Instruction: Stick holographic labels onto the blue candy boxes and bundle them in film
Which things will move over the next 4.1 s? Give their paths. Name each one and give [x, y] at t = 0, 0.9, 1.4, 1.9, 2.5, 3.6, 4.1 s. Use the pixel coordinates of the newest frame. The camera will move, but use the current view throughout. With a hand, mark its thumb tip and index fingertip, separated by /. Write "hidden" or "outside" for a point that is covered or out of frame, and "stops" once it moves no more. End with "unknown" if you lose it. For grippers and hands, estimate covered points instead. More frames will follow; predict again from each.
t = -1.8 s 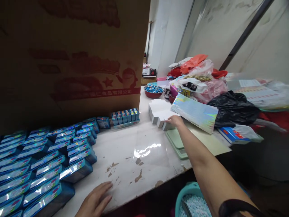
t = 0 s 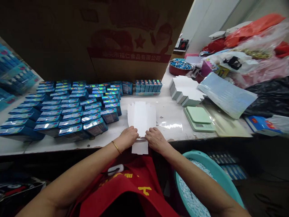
white and blue cardboard tray: [141, 124] [143, 119] [142, 117] [140, 118] [139, 120] [132, 145] [136, 146]
left hand: [138, 136]/[135, 139] [141, 136]/[138, 139] [138, 132]/[142, 130] [143, 137]/[142, 138] [142, 140]/[144, 137] [126, 130]/[134, 123] [128, 128]/[133, 123]
right hand: [148, 138]/[148, 140] [151, 140]/[151, 127] [149, 139]/[150, 125] [148, 139]/[148, 125] [151, 140]/[151, 126] [148, 125]/[147, 120] [145, 127]/[138, 125]

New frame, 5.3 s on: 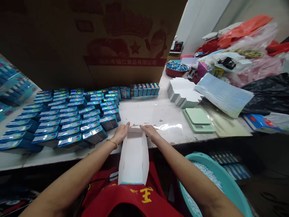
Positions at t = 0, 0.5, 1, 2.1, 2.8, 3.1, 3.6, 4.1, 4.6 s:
white and blue cardboard tray: [134, 157] [134, 158] [137, 131] [138, 139] [139, 140] [140, 140] [136, 141] [133, 134] [132, 137]
right hand: [140, 126]/[140, 131] [135, 133]/[133, 131] [157, 132]/[157, 133] [146, 133]/[142, 131] [149, 135]/[142, 130] [147, 136]/[145, 132] [148, 127]/[144, 124] [140, 137]/[141, 123] [110, 125]/[112, 102]

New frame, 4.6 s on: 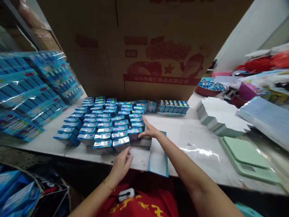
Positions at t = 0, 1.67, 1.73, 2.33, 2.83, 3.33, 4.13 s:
bunch of three blue candy boxes: [136, 128] [149, 129] [155, 131] [171, 135] [166, 138] [163, 136] [159, 135]
left hand: [132, 156]/[132, 148] [147, 140]/[146, 121] [153, 143]/[151, 122] [169, 147]/[167, 125] [164, 151]/[156, 132] [156, 149]/[152, 136] [157, 149]/[152, 137]

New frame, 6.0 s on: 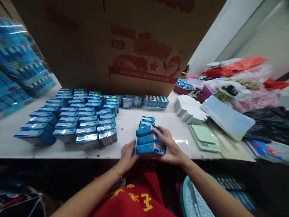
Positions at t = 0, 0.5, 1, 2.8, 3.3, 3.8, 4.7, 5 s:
white and blue cardboard tray: [148, 154] [146, 153] [146, 155] [155, 138] [157, 138] [158, 143] stops
clear plastic film bag: [180, 140] [180, 140] [180, 140] [180, 140] [173, 133] [173, 124] [159, 128] [158, 129]
left hand: [138, 154]/[136, 141] [136, 153]/[139, 142] [137, 153]/[140, 144] [147, 128]/[145, 125] [148, 131]/[147, 128] [152, 134]/[145, 126] [153, 129]/[155, 122] [154, 131]/[156, 123]
right hand: [154, 155]/[154, 129] [151, 154]/[146, 132] [152, 156]/[146, 136] [176, 137]/[177, 133] [172, 134]/[171, 135] [175, 125]/[175, 129] [165, 132]/[162, 129] [161, 134]/[163, 138]

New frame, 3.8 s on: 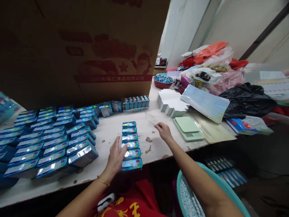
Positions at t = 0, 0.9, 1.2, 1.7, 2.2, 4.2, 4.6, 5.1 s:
clear plastic film bag: [153, 124] [130, 137] [128, 139] [126, 138] [125, 131] [125, 126] [127, 125] [124, 121]
left hand: [127, 144]/[122, 135] [125, 138]/[126, 130] [123, 142]/[125, 132] [121, 146]/[120, 144] [111, 139]/[110, 134] [118, 139]/[115, 134] [119, 133]/[120, 133] [118, 131]/[119, 133]
right hand: [155, 125]/[155, 128] [138, 139]/[135, 135] [135, 141]/[138, 145] [131, 140]/[136, 146] [148, 138]/[148, 140] [136, 136]/[136, 134] [137, 134]/[136, 136] [137, 131]/[135, 134]

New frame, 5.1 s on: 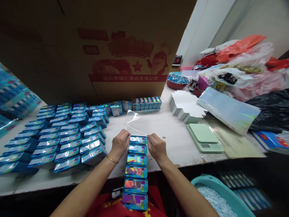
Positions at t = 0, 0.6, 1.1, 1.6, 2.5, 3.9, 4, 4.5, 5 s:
white and blue cardboard tray: [136, 172] [136, 172] [136, 172] [136, 172] [136, 172] [130, 169] [134, 172] [149, 162] [148, 162]
bunch of three blue candy boxes: [137, 149] [137, 149] [137, 149] [137, 149] [137, 149] [140, 152] [145, 157] [162, 154] [162, 153]
bunch of three blue candy boxes: [136, 186] [136, 186] [136, 186] [136, 186] [136, 186] [123, 178] [126, 180] [140, 164] [140, 164]
clear plastic film bag: [137, 125] [138, 127] [137, 129] [136, 136] [136, 164] [131, 160] [134, 162] [145, 154] [146, 153]
left hand: [130, 135]/[130, 137] [128, 137]/[129, 137] [126, 144]/[124, 144] [124, 154]/[123, 156] [114, 197]/[113, 202] [109, 172]/[113, 168] [113, 169]/[116, 166] [123, 151]/[126, 152] [124, 152]/[125, 154]
right hand: [150, 137]/[147, 140] [148, 139]/[145, 140] [147, 145]/[146, 146] [146, 155]/[147, 158] [150, 209]/[151, 211] [158, 139]/[159, 142] [166, 146]/[167, 149] [166, 136]/[168, 142] [172, 132]/[172, 139]

